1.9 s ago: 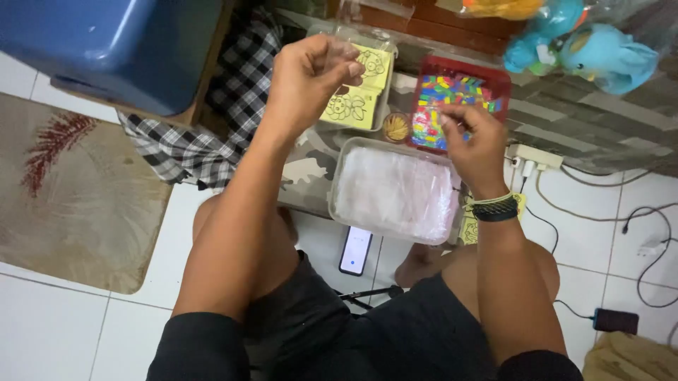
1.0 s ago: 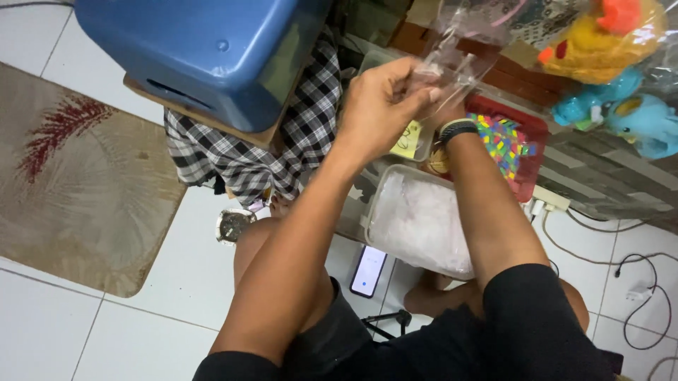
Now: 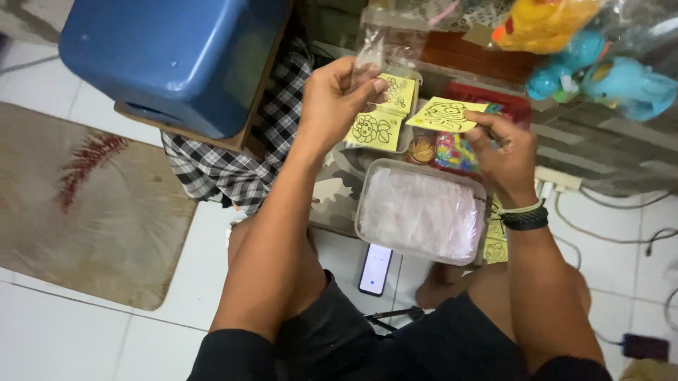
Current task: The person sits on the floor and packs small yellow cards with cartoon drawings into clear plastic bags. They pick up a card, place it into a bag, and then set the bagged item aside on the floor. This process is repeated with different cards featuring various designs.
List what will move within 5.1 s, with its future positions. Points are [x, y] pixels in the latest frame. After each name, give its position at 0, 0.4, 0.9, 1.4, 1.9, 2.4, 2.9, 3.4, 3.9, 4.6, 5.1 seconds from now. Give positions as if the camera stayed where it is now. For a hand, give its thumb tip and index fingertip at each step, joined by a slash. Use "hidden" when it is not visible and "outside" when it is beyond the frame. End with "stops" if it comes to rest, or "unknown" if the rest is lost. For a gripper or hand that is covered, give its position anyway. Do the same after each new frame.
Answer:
yellow card with fish drawing: [447, 115] [517, 94] [515, 82] [518, 83] [504, 91] [472, 111] [445, 132] [423, 161] [431, 147] [412, 134] [416, 124]
clear plastic bag: [383, 48] [408, 87] [438, 148] [437, 149] [439, 151] [434, 156] [433, 148] [432, 146] [439, 136] [423, 122] [426, 114]
left hand: [380, 85]/[377, 76] [409, 108]/[409, 101] [429, 154]/[432, 147] [431, 152]/[434, 145] [434, 162]/[440, 145] [431, 156]/[435, 150] [429, 149]/[429, 143] [433, 148]/[438, 137] [418, 146]/[425, 139] [399, 133]/[403, 124] [403, 123]/[402, 117]
right hand: [469, 132]/[467, 114] [519, 122]/[590, 67] [509, 114]/[574, 68] [514, 115]/[581, 66] [505, 119]/[561, 67] [484, 128]/[521, 78] [479, 123]/[488, 109] [448, 151]/[452, 138] [465, 133]/[471, 135] [493, 139]/[490, 133] [494, 146]/[490, 139]

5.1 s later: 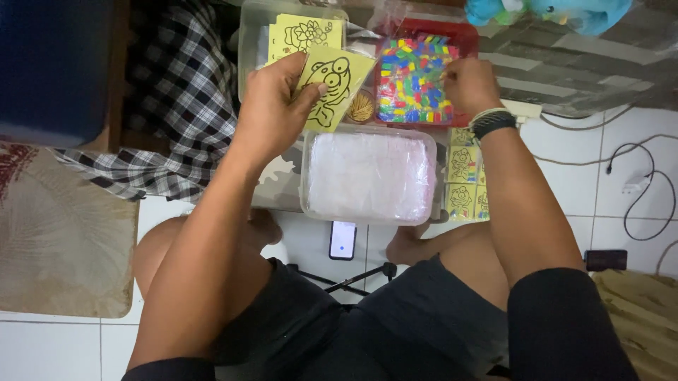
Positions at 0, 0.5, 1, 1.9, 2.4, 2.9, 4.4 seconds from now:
yellow card with fish drawing: [333, 87] [353, 95] [362, 116] [365, 121] [372, 125] [367, 122] [323, 74]
clear plastic bag: [342, 72] [367, 72] [373, 98] [376, 107] [380, 112] [376, 106] [327, 48]
small strip of colored paint packets: hidden [456, 47] [412, 70] [400, 88] [386, 107] [366, 110] [323, 66]
left hand: [317, 89]/[314, 82] [340, 97]/[341, 91] [347, 119]/[346, 115] [351, 123]/[356, 115] [357, 129]/[369, 109] [355, 123]/[363, 105] [311, 75]/[312, 65]
right hand: [454, 85]/[448, 76] [481, 59]/[484, 53] [415, 86]/[415, 67] [412, 89]/[410, 83] [405, 95]/[401, 77] [389, 105]/[385, 87] [392, 92]/[387, 88]

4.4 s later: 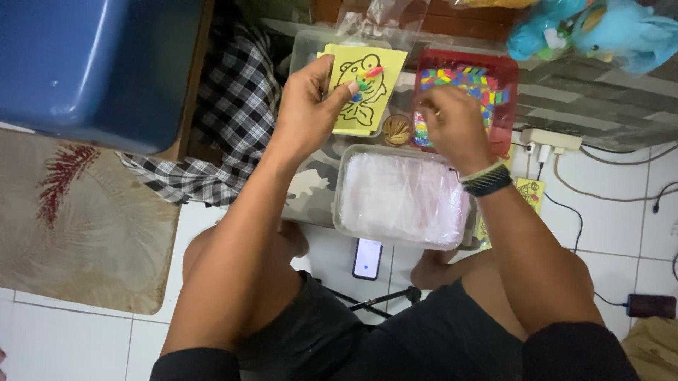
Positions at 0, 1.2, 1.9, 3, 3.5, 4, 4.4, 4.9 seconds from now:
yellow card with fish drawing: [364, 89] [408, 137] [402, 131] [405, 138] [406, 134] [396, 124] [394, 119] [392, 119]
clear plastic bag: [371, 66] [417, 122] [410, 118] [408, 120] [411, 114] [403, 101] [397, 109] [394, 115]
small strip of colored paint packets: [366, 81] [405, 137] [400, 136] [401, 152] [399, 149] [390, 139] [389, 130] [388, 130]
left hand: [354, 89]/[355, 80] [389, 140]/[399, 126] [390, 134]/[399, 122] [389, 111]/[395, 99] [393, 129]/[404, 116] [379, 107]/[388, 89] [376, 110]/[384, 92] [376, 106]/[384, 100]
right hand: [425, 109]/[420, 105] [440, 110]/[448, 105] [440, 116]/[444, 111] [427, 104]/[427, 101] [446, 97]/[442, 93] [433, 111]/[437, 77] [434, 104]/[436, 87] [427, 105]/[427, 102]

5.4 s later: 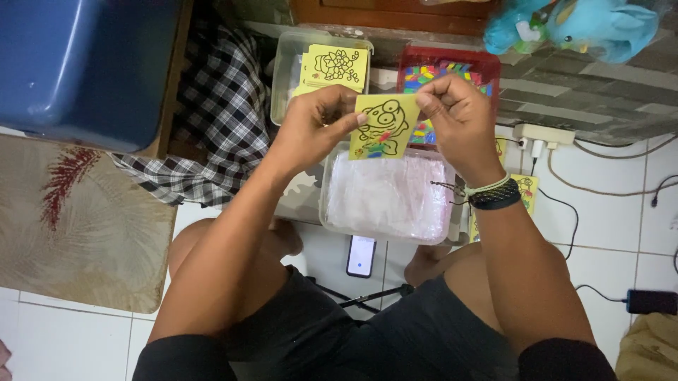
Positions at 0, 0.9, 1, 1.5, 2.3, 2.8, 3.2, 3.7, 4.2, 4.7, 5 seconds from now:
yellow card with fish drawing: [382, 126] [385, 109] [386, 107] [461, 80] [563, 164] [509, 167] [515, 157] [511, 161] [516, 129] hidden hidden
clear plastic bag: [382, 126] [385, 109] [386, 107] [461, 80] [563, 164] [509, 167] [515, 157] [511, 161] [516, 129] hidden hidden
small strip of colored paint packets: [377, 146] [383, 133] [385, 132] [461, 100] [547, 182] [507, 187] [510, 172] [509, 176] [515, 140] hidden hidden
clear plastic bag: hidden hidden hidden hidden hidden hidden hidden hidden [382, 155] [394, 138] [381, 112]
left hand: [360, 120]/[361, 111] [356, 110]/[354, 103] [358, 111]/[355, 100] [366, 114]/[369, 101] [384, 152]/[389, 140] [375, 176]/[381, 161] [364, 189]/[372, 173] [383, 179]/[386, 161] [371, 154]/[374, 151] [383, 145]/[384, 140] [359, 115]/[364, 110]
right hand: [420, 93]/[418, 95] [416, 100]/[420, 97] [419, 98]/[423, 96] [507, 64]/[510, 56] [587, 177]/[591, 167] [534, 183]/[532, 189] [534, 158]/[533, 156] [529, 160]/[529, 159] [556, 164]/[556, 156] [426, 129]/[448, 58] [410, 105]/[409, 88]

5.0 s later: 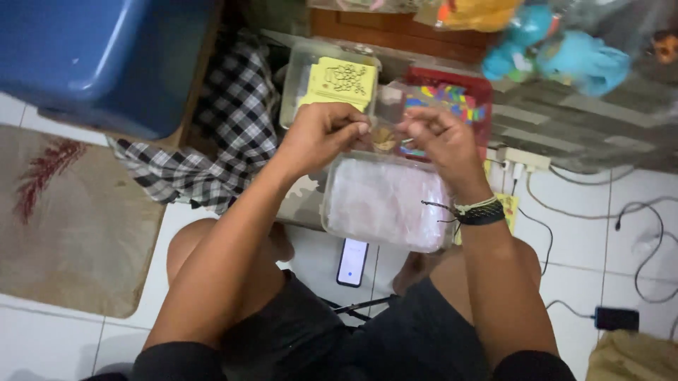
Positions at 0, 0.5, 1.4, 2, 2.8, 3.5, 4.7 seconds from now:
clear plastic bag: [383, 129] [393, 127] [352, 86] [325, 52] [326, 49] [331, 57] [331, 77]
left hand: [362, 130]/[367, 126] [372, 127]/[378, 120] [348, 106]/[350, 91] [320, 79]/[316, 61] [321, 69]/[315, 52] [323, 73]/[320, 55] [331, 68]/[331, 48]
right hand: [412, 125]/[412, 109] [409, 114]/[420, 93] [417, 112]/[421, 97] [350, 116]/[357, 101] [344, 129]/[341, 113] [360, 124]/[350, 114] [378, 108]/[376, 102]

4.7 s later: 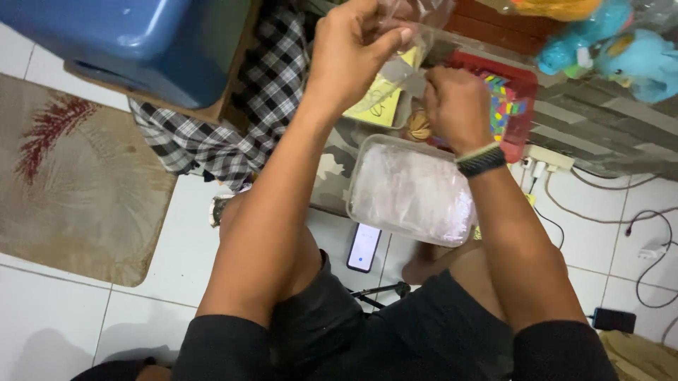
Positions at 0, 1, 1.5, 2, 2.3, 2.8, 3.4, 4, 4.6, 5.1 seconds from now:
clear plastic bag: [403, 48] [431, 105] [435, 135] [432, 149] [420, 151] [423, 150] [426, 146] [421, 134] [430, 119] [432, 119]
yellow card with smiling flower drawing: hidden [544, 71] [521, 75] [480, 97] [464, 103] [469, 101] [452, 118] [411, 149] [422, 131] [422, 133]
left hand: [404, 37]/[409, 15] [422, 108]/[424, 97] [427, 132]/[432, 116] [425, 132]/[428, 123] [423, 130]/[424, 126] [426, 129]/[431, 123] [428, 128]/[429, 128] [430, 111]/[440, 98] [419, 126]/[431, 96] [413, 132]/[421, 114]
right hand: [430, 88]/[429, 81] [569, 87]/[608, 54] [560, 81]/[565, 75] [516, 95]/[522, 85] [507, 96]/[517, 73] [513, 96]/[526, 83] [492, 103]/[496, 92] [436, 141]/[441, 122] [461, 112]/[468, 98] [461, 119]/[466, 99]

